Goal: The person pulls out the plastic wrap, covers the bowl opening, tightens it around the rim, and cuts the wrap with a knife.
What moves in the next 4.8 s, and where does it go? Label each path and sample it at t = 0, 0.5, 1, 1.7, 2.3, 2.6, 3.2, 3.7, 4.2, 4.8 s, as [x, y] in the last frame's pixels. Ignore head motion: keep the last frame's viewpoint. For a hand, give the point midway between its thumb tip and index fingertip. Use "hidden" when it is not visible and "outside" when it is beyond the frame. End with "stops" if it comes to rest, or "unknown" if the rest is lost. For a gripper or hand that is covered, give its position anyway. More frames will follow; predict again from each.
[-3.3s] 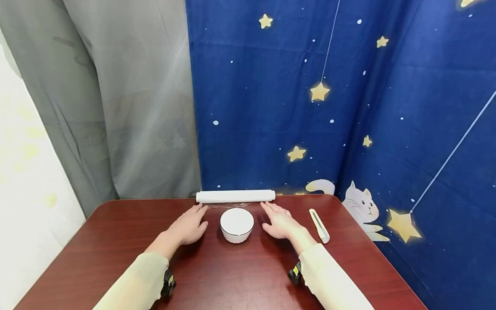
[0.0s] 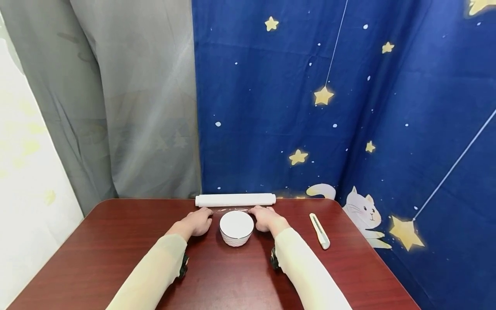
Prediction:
left hand: [207, 217] [207, 217] [208, 216] [207, 212] [206, 202] [206, 198] [206, 196] [208, 205] [208, 207] [204, 205]
right hand: [249, 218] [245, 215] [244, 217] [247, 214] [247, 204] [249, 201] [249, 198] [248, 204] [256, 210] [254, 205]

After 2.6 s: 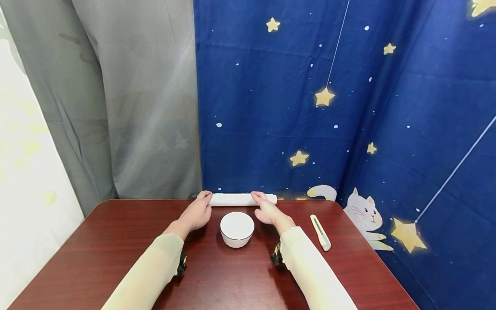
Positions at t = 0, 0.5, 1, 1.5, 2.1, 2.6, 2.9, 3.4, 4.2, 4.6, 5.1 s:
left hand: [206, 199] [207, 196] [208, 205] [209, 207] [205, 205] [208, 209] [205, 210] [205, 209] [202, 198] [201, 193] [200, 186]
right hand: [249, 201] [250, 199] [249, 205] [257, 211] [254, 205] [254, 208] [256, 209] [258, 209] [260, 199] [261, 193] [261, 187]

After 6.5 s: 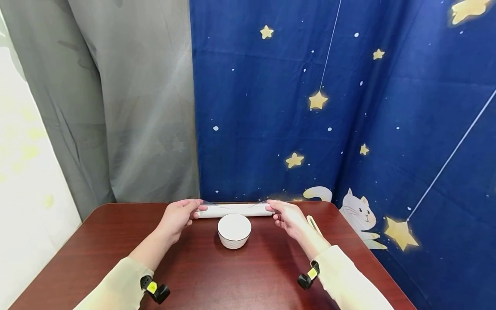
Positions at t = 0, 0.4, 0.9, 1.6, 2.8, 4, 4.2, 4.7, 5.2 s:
left hand: [196, 203] [194, 204] [195, 209] [194, 221] [195, 250] [197, 252] [198, 253] [200, 249] [202, 238]
right hand: [264, 204] [264, 207] [266, 211] [265, 223] [262, 247] [257, 246] [255, 247] [254, 245] [249, 237]

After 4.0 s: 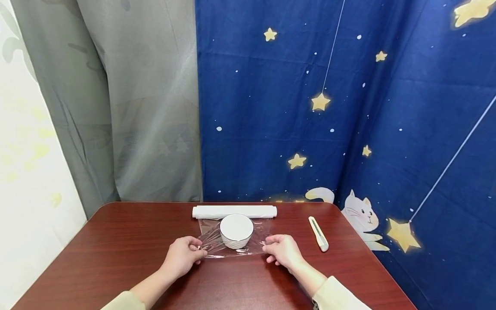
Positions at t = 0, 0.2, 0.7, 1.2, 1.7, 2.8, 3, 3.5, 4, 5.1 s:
left hand: [199, 251] [200, 252] [203, 248] [205, 237] [210, 224] [211, 224] [213, 225] [216, 228] stops
right hand: [259, 246] [257, 247] [256, 245] [251, 237] [250, 221] [246, 224] [246, 224] [245, 228] [244, 233] [244, 232]

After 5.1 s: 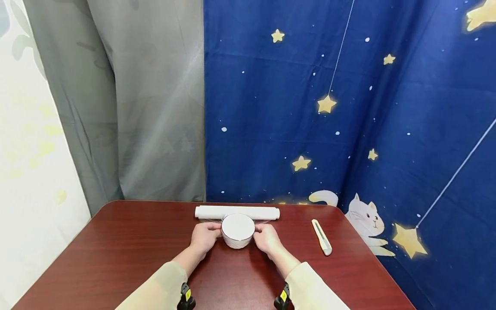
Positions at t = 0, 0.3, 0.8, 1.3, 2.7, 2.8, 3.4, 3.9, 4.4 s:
white roll of plastic wrap: [237, 211] [238, 212] [237, 212] [238, 213] [240, 221] [240, 221] [242, 221] [250, 222] [265, 230]
left hand: [217, 231] [217, 232] [220, 233] stops
right hand: [247, 234] [249, 233] [249, 234] [246, 237] [254, 224] [255, 217] [254, 225] [262, 232] [266, 241]

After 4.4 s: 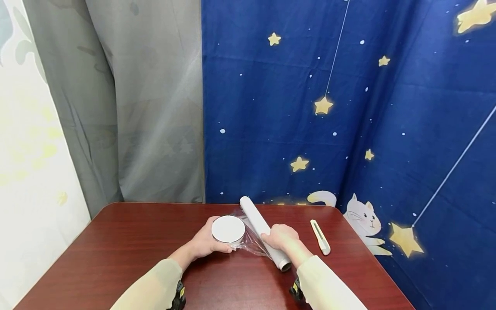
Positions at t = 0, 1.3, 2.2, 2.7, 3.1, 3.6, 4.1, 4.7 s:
white roll of plastic wrap: [263, 229] [271, 239] [274, 240] [277, 239] [283, 239] [287, 240] stops
right hand: [265, 240] [270, 247] [268, 236] [267, 236] [277, 238] [277, 237] stops

